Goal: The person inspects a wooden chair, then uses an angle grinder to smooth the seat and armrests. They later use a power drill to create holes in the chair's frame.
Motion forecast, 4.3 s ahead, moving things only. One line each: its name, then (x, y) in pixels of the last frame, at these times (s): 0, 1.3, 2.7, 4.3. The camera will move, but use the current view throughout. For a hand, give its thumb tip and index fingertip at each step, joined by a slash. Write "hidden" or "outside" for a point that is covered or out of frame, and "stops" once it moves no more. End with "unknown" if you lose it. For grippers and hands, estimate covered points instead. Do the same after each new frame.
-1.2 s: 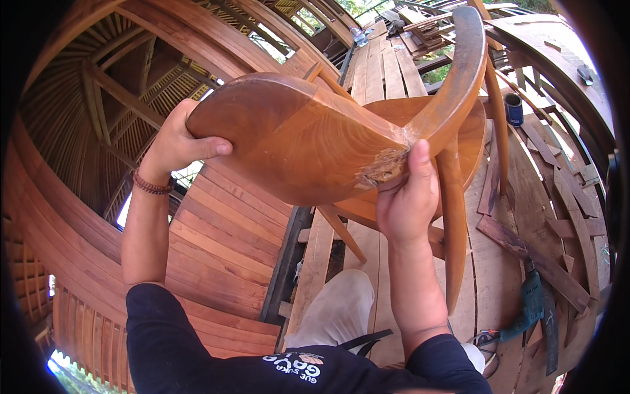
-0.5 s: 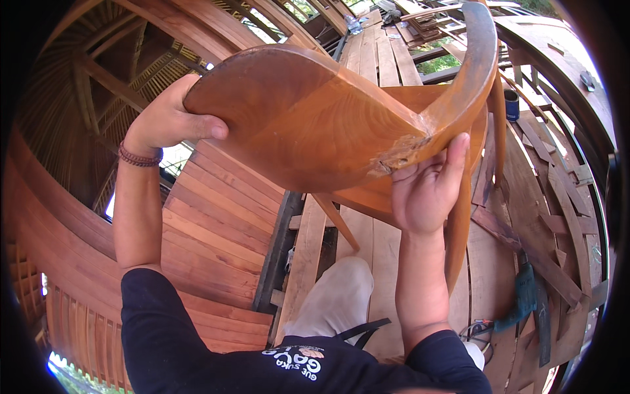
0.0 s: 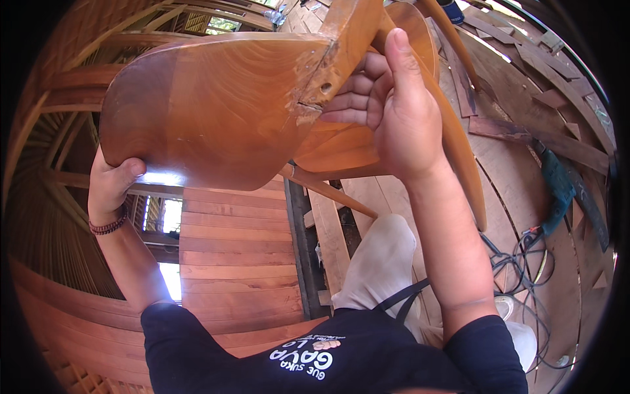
wooden chair: (315, 113) (314, 113) (265, 118) (353, 109)
left hand: (136, 167)/(143, 128) (143, 156)/(147, 117) (113, 179)/(118, 144) (172, 133)/(162, 93)
right hand: (398, 29)/(324, 60) (354, 91)/(330, 81) (322, 88)/(301, 86) (555, 209)/(559, 210)

